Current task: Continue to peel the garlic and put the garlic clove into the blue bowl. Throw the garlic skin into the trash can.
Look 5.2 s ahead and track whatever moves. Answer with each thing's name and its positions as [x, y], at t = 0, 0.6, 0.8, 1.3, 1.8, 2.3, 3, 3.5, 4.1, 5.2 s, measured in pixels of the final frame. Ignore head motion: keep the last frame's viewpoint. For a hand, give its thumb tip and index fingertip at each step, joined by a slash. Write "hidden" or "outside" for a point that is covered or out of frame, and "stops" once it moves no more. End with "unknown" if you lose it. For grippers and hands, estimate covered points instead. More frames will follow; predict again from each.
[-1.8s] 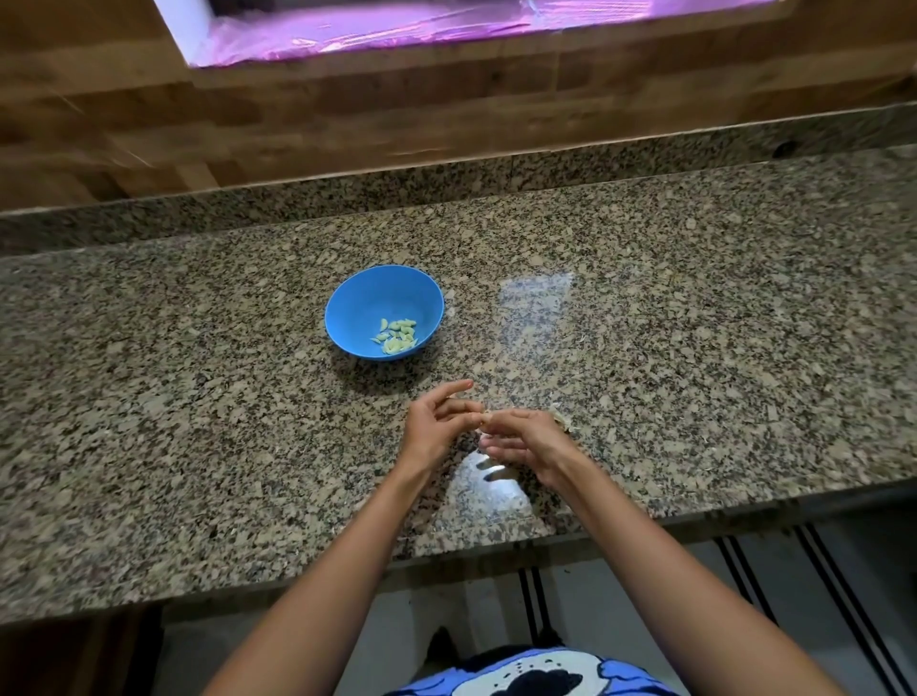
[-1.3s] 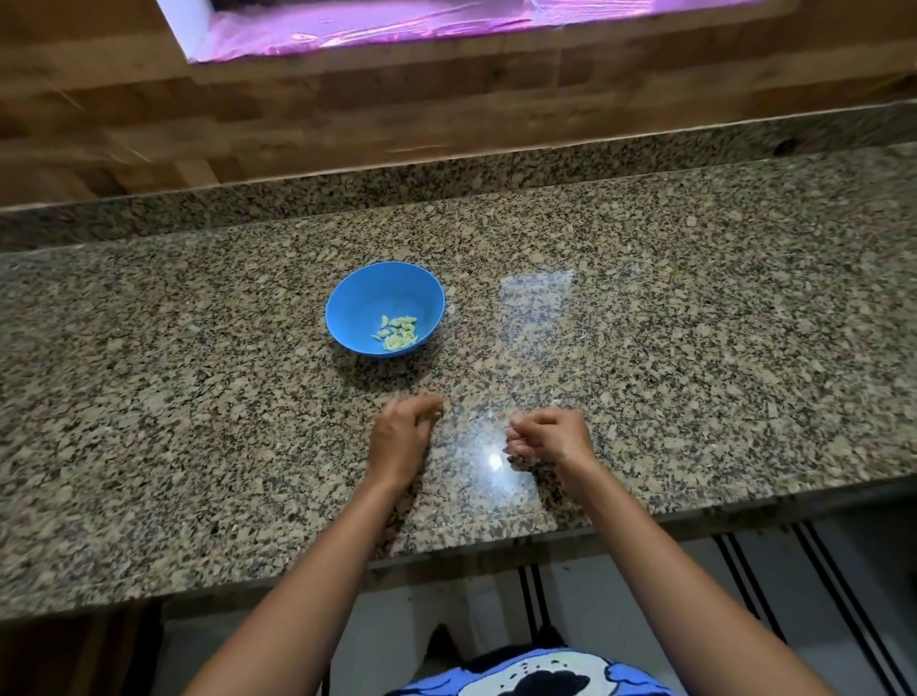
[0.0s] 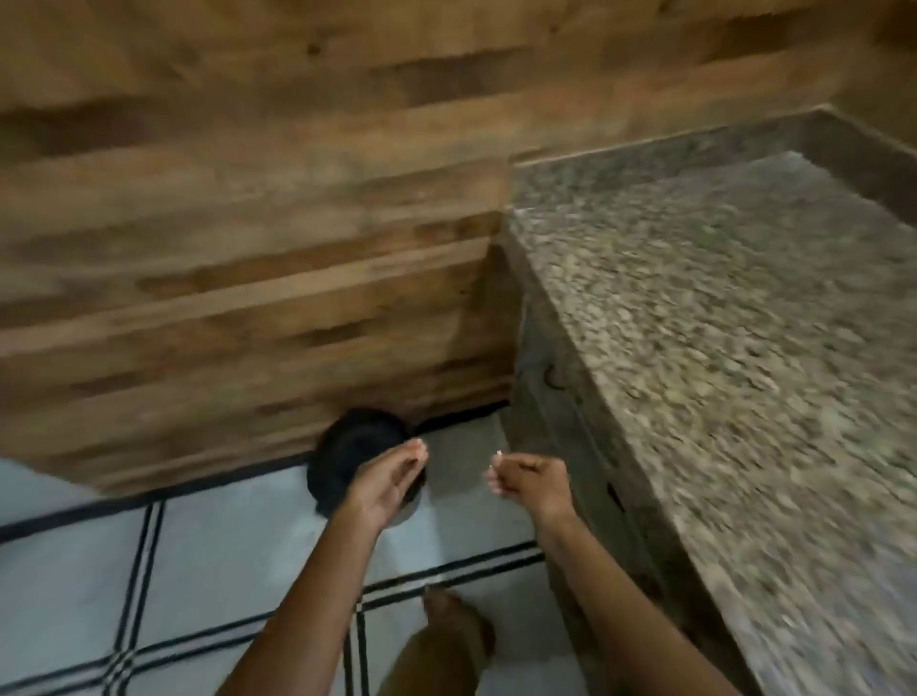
small pinch of garlic skin: [496, 462] [407, 369] [404, 378] [387, 416] [369, 435] hidden hidden hidden hidden hidden
left hand: [423, 451]/[427, 444] [353, 390]/[353, 375] [348, 389]/[352, 383] [367, 424]/[366, 417] [381, 443]/[371, 451] [438, 321]/[440, 320] outside outside outside outside
right hand: [495, 460]/[489, 465] [405, 368]/[404, 370] [403, 377]/[403, 379] [384, 409]/[386, 418] [374, 414]/[371, 439] [458, 305]/[447, 305] outside outside outside outside

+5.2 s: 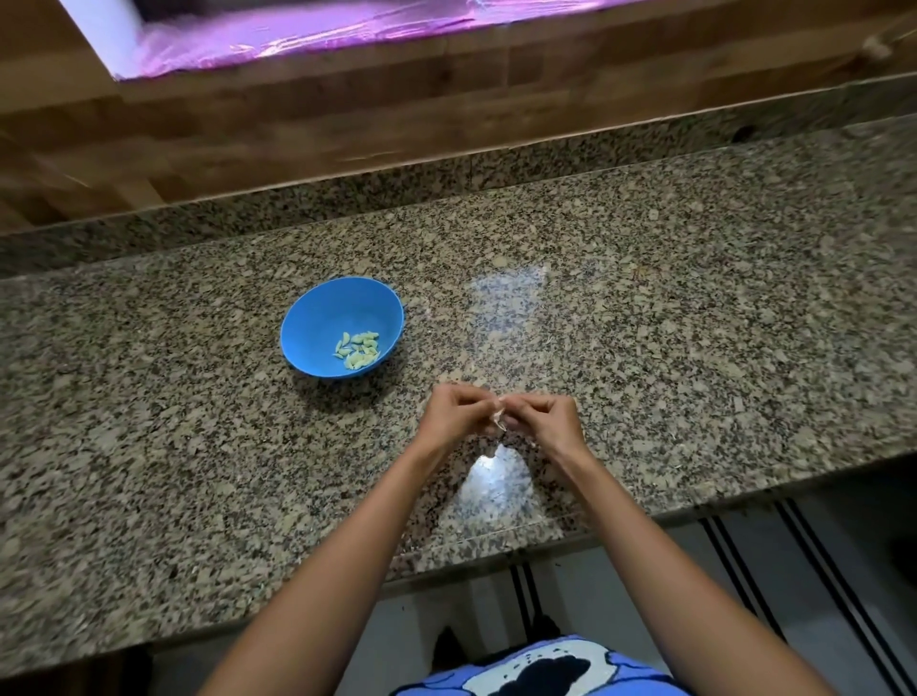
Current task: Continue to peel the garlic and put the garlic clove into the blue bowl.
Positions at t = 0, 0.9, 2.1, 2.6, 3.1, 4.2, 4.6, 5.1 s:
garlic clove: [499, 415] [496, 407] hidden [460, 417] [460, 404] [461, 411] [460, 413] hidden
left hand: [500, 406]/[505, 408] [492, 405]/[493, 400] [444, 429]/[446, 427] [450, 420]/[456, 410] [456, 397]/[456, 414] [461, 418]/[459, 401] [456, 417]/[451, 401] [404, 419]/[393, 391]
right hand: [504, 403]/[499, 399] [503, 404]/[497, 392] [495, 429]/[497, 398] [467, 417]/[461, 411] [461, 406]/[461, 399] [466, 420]/[461, 420] [475, 416]/[467, 430] [494, 401]/[485, 397]

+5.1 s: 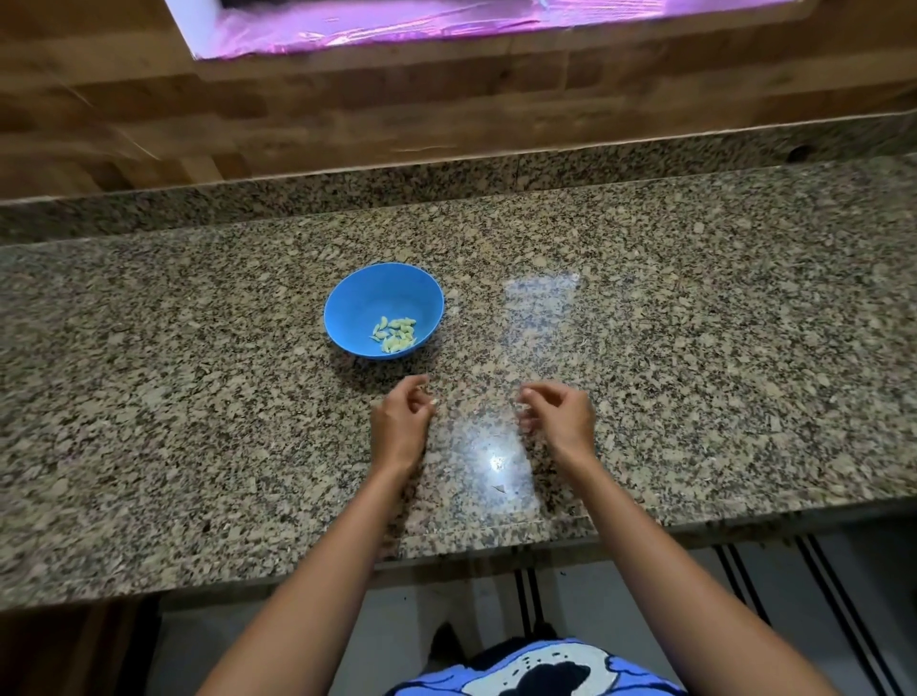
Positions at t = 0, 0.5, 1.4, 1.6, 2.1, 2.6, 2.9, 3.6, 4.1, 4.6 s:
handful of papery garlic skins: hidden hidden hidden hidden hidden [527, 466] [530, 489] [457, 498] [443, 502] [489, 500]
left hand: [435, 405]/[427, 377] [547, 400]/[561, 379] [450, 506]/[464, 490] [429, 496]/[434, 497] [358, 536]/[367, 509] [435, 489]/[434, 441] [473, 519]/[502, 499] [326, 552]/[349, 542] [422, 486]/[440, 478] [381, 489]/[415, 481]
right hand: [527, 395]/[518, 391] [544, 439]/[535, 406] [584, 429]/[576, 440] [572, 420]/[570, 422] [527, 452]/[528, 440] [522, 464]/[519, 446] [521, 474]/[516, 470] [466, 463]/[446, 478] [446, 480]/[436, 472] [493, 480]/[483, 465]

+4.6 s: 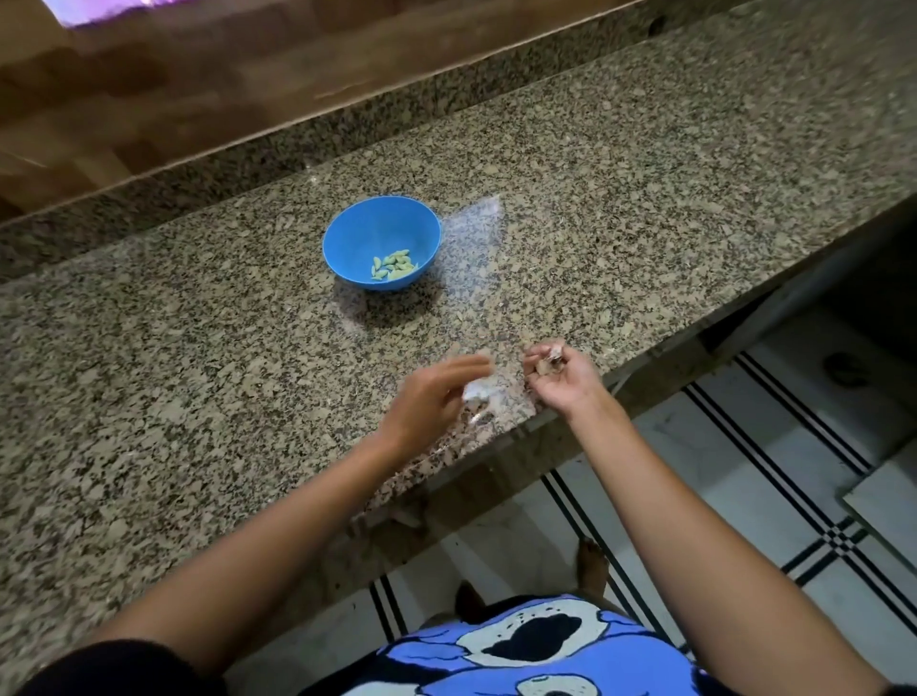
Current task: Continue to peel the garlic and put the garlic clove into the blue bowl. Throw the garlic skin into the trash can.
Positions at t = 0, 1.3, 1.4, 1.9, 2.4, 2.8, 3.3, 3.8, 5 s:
handful of papery garlic skins: [552, 359] [676, 332] [649, 334] [485, 350] [220, 675] outside outside outside hidden
left hand: [466, 378]/[492, 360] [590, 360]/[611, 350] [547, 385]/[568, 377] [424, 410]/[429, 413] outside outside outside outside outside
right hand: [547, 343]/[534, 336] [674, 317]/[682, 318] [649, 317]/[653, 320] [478, 332]/[482, 337] [185, 664]/[193, 681] outside outside outside outside

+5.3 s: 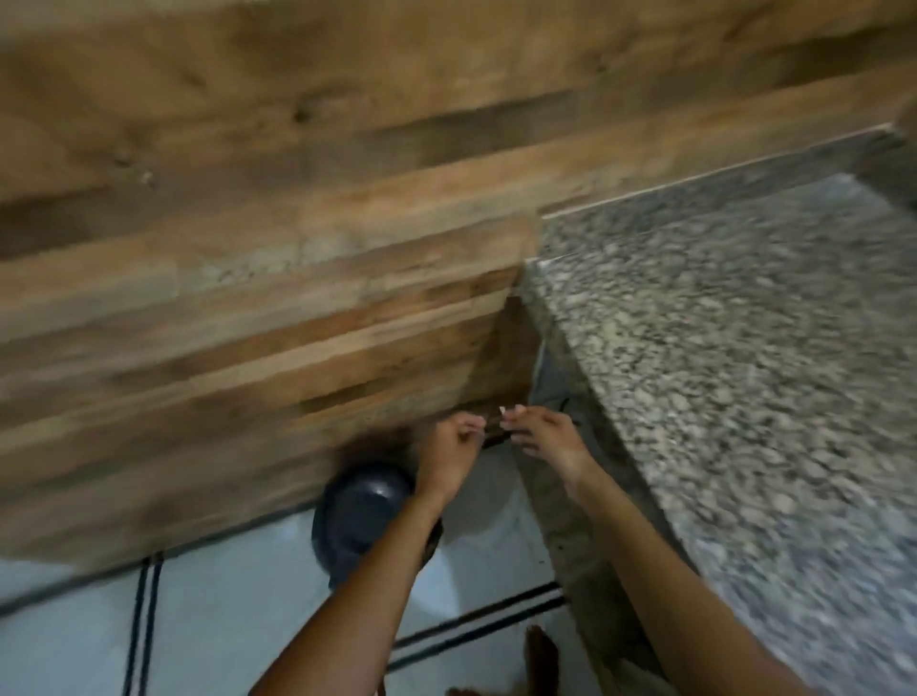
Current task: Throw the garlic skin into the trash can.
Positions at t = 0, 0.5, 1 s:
left hand: [478, 435]/[486, 429] outside outside
right hand: [515, 409]/[502, 414] outside outside

